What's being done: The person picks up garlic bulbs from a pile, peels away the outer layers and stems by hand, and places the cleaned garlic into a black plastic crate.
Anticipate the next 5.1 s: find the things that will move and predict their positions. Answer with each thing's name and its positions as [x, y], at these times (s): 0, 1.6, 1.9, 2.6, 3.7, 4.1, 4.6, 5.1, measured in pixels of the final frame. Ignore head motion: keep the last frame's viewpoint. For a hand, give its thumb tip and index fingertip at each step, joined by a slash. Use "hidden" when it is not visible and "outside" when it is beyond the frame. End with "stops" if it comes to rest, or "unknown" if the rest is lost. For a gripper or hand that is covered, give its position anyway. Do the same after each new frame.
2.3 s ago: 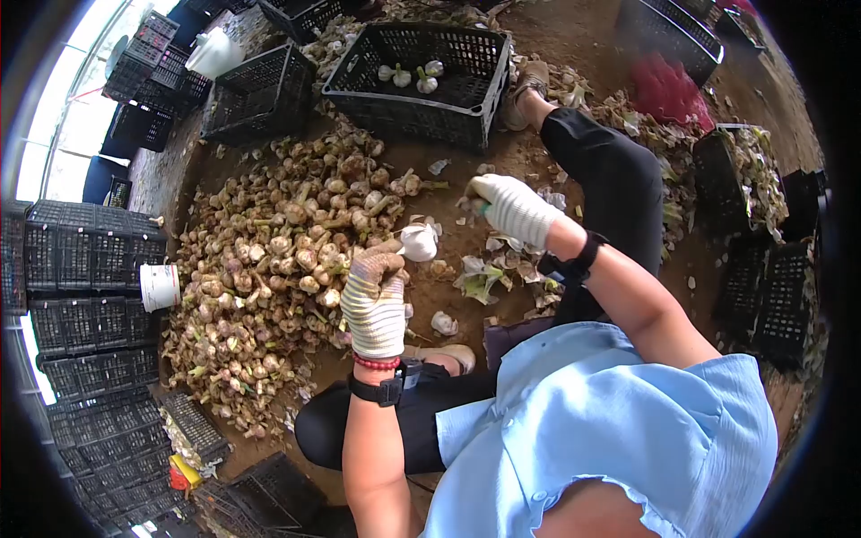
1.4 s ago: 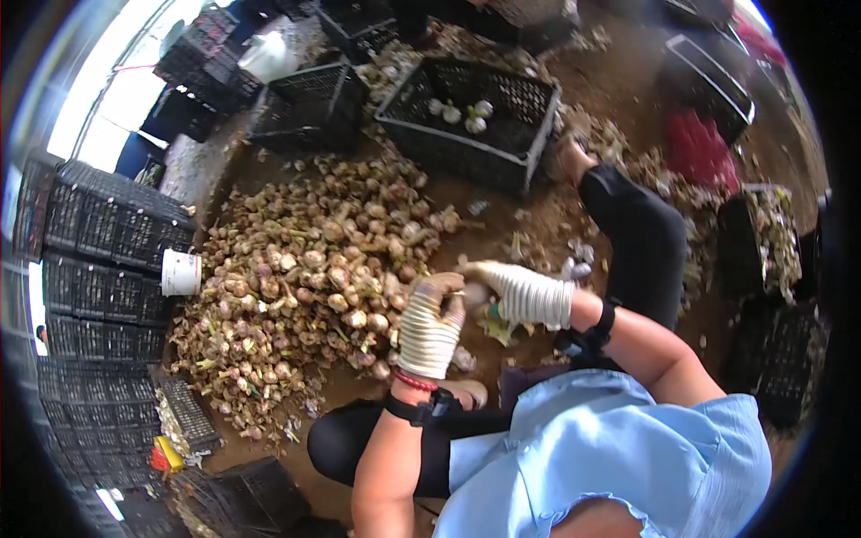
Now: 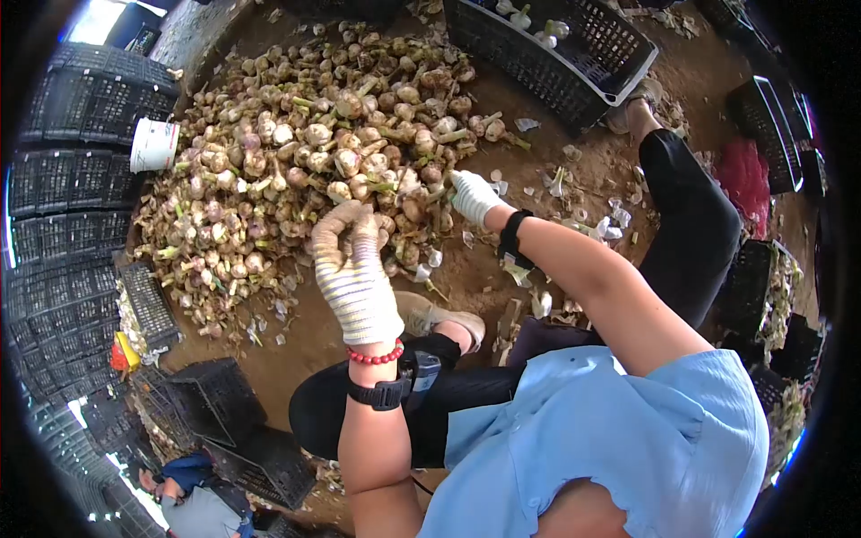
small knife with teal handle: hidden [583, 218] [599, 236] [580, 249] hidden hidden [487, 184] [515, 196]
garlic bulb with stem: hidden [527, 214] [512, 220] [543, 221] [493, 194] hidden hidden hidden
garlic bulb with stem: hidden hidden hidden hidden hidden hidden [428, 210] [480, 199]
left hand: [365, 217]/[357, 207] [539, 234]/[519, 191] [473, 209]/[467, 198] [525, 228]/[517, 207] [406, 203]/[383, 175] [305, 253]/[287, 229] [441, 237]/[403, 198] [504, 226]/[466, 182]
right hand: [454, 193]/[451, 183] [563, 211]/[553, 213] [573, 239]/[551, 234] [570, 238]/[571, 209] [493, 202]/[486, 179] [401, 128]/[407, 123] [463, 196]/[454, 186] [650, 186]/[620, 166]

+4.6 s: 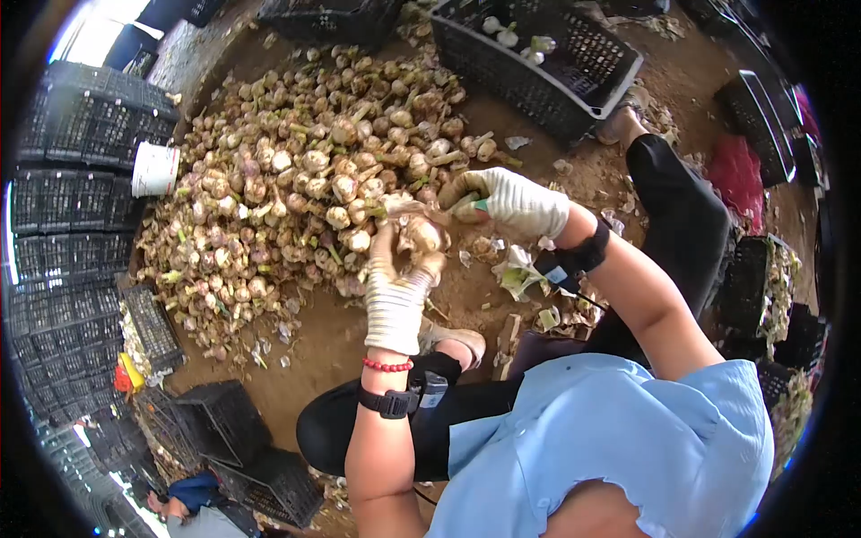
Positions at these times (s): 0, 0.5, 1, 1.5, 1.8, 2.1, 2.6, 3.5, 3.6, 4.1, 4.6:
small knife with teal handle: [478, 206] [503, 217] [539, 234] [555, 238] [545, 233] [567, 252] [552, 256] [550, 233] [556, 224] [540, 273] hidden
garlic bulb with stem: [422, 234] [469, 223] [491, 241] [498, 247] [497, 235] [495, 251] [499, 247] [520, 241] [534, 250] [519, 242] hidden
left hand: [436, 258]/[399, 223] [492, 247]/[456, 207] [494, 254]/[469, 224] [513, 263]/[471, 224] [520, 254]/[476, 212] [448, 213]/[495, 225] [468, 215]/[470, 219] [510, 272]/[516, 255] [503, 274]/[494, 254] [493, 239]/[476, 213] [324, 259]/[312, 243]
right hand: [455, 219]/[446, 210] [631, 198]/[602, 181] [516, 224]/[479, 205] [525, 236]/[507, 225] [528, 226]/[518, 217] [541, 257]/[526, 252] [535, 256]/[525, 249] [551, 229]/[556, 217] [553, 220]/[561, 214] [517, 283]/[504, 206] [384, 104]/[381, 86]

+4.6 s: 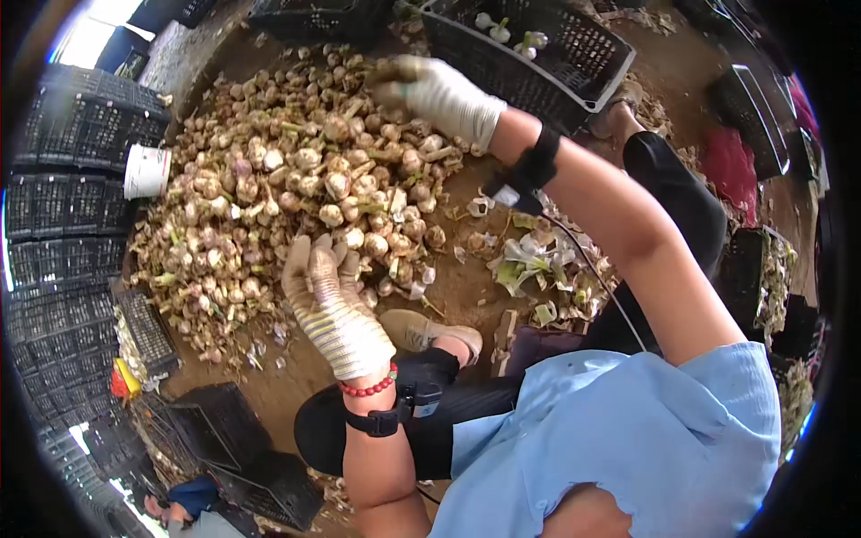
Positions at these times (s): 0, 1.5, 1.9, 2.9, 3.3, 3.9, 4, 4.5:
small knife with teal handle: hidden [569, 234] [568, 237] [552, 249] [582, 245] [539, 223] hidden hidden
garlic bulb with stem: hidden [520, 238] [508, 247] [517, 229] [489, 236] [511, 230] [483, 225] [382, 32]
left hand: [319, 255]/[306, 240] [523, 257]/[509, 219] [521, 273]/[496, 232] [503, 232]/[495, 219] [460, 225]/[459, 216] [486, 249]/[478, 230] [456, 242]/[449, 223] [404, 220]/[373, 204]
right hand: [378, 97]/[374, 80] [557, 236]/[510, 205] [548, 245]/[513, 222] [539, 260]/[522, 244] [571, 250]/[561, 233] [534, 217]/[546, 211] [539, 238]/[547, 221] [407, 36]/[416, 17]

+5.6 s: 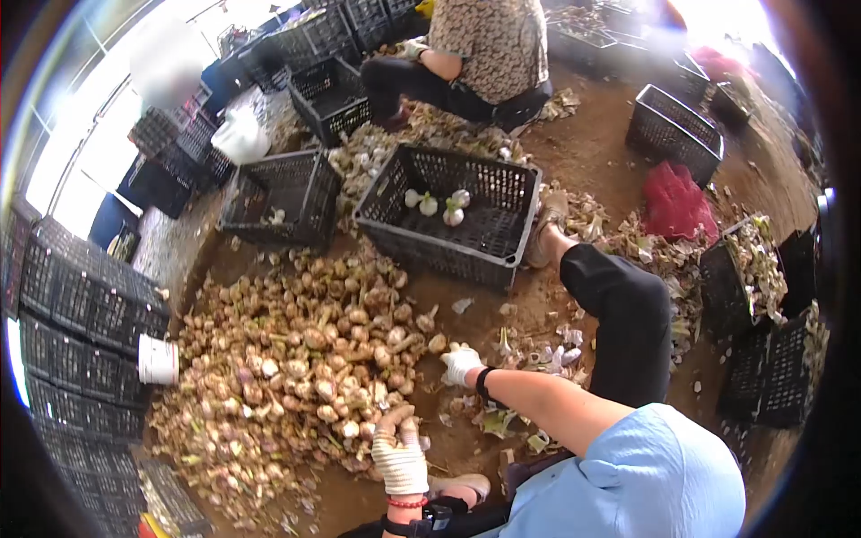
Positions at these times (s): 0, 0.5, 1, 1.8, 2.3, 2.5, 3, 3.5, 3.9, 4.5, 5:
small knife with teal handle: hidden hidden [525, 358] [485, 407] hidden hidden hidden [475, 399] [493, 406] [481, 410] [504, 423]
garlic bulb with long green stem: hidden [443, 414] [410, 417] [434, 428] [407, 381] [407, 381] [418, 372] [420, 434] [458, 480] [449, 471] [451, 461]
left hand: [408, 418]/[410, 410] [456, 415]/[435, 387] [413, 416]/[406, 408] [445, 431]/[421, 427] [351, 433]/[350, 422] [358, 443]/[344, 433] [346, 419]/[354, 412] [432, 407]/[419, 385] [464, 419]/[427, 401] [468, 430]/[425, 410] [411, 409]/[419, 394]
right hand: [447, 378]/[446, 362] [481, 401]/[473, 398] [519, 353]/[513, 347] [456, 419]/[452, 410] [504, 388]/[498, 384] [487, 359]/[482, 338] [434, 382]/[427, 371] [445, 405]/[429, 379] [465, 405]/[446, 389] [456, 414]/[445, 408] [477, 432]/[462, 434]

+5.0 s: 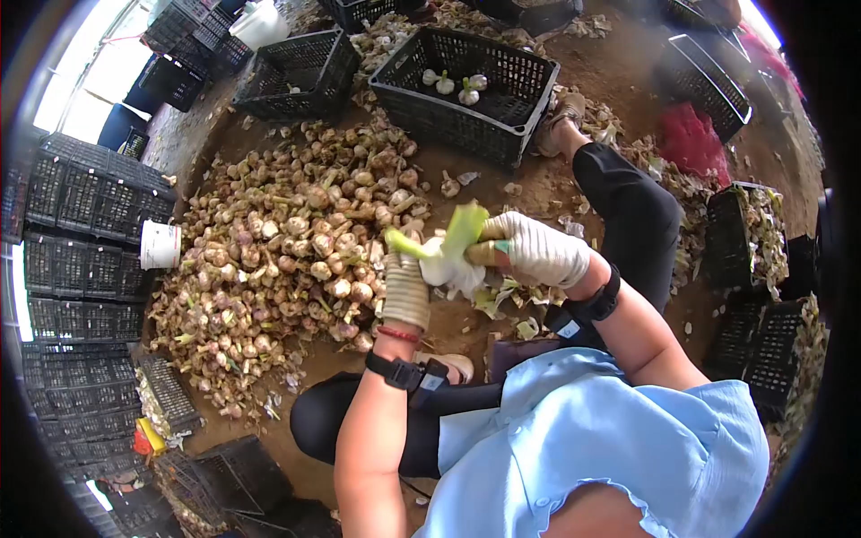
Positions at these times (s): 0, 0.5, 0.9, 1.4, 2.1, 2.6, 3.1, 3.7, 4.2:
small knife with teal handle: [499, 246] [481, 258] [525, 246] [470, 244] hidden hidden [425, 207] [493, 184] [461, 238]
garlic bulb with long green stem: [439, 262] [450, 229] [433, 239] [447, 231] [411, 198] [290, 86] stops
garlic bulb with stem: hidden hidden hidden hidden hidden [397, 198] [383, 243] [425, 256] [425, 257]
left hand: [404, 241]/[415, 231] [429, 238]/[423, 234] [402, 243]/[407, 240] [440, 255]/[431, 240] [370, 237]/[350, 229] [345, 254]/[339, 251] [398, 258]/[365, 233] [443, 272]/[415, 240] [435, 270]/[417, 242]
right hand: [470, 250]/[454, 254] [468, 249]/[450, 244] [513, 236]/[509, 222] [472, 229]/[474, 221] [397, 201]/[406, 195] [404, 202]/[399, 190] [412, 221]/[399, 215] [474, 195]/[466, 186] [442, 250]/[423, 228]

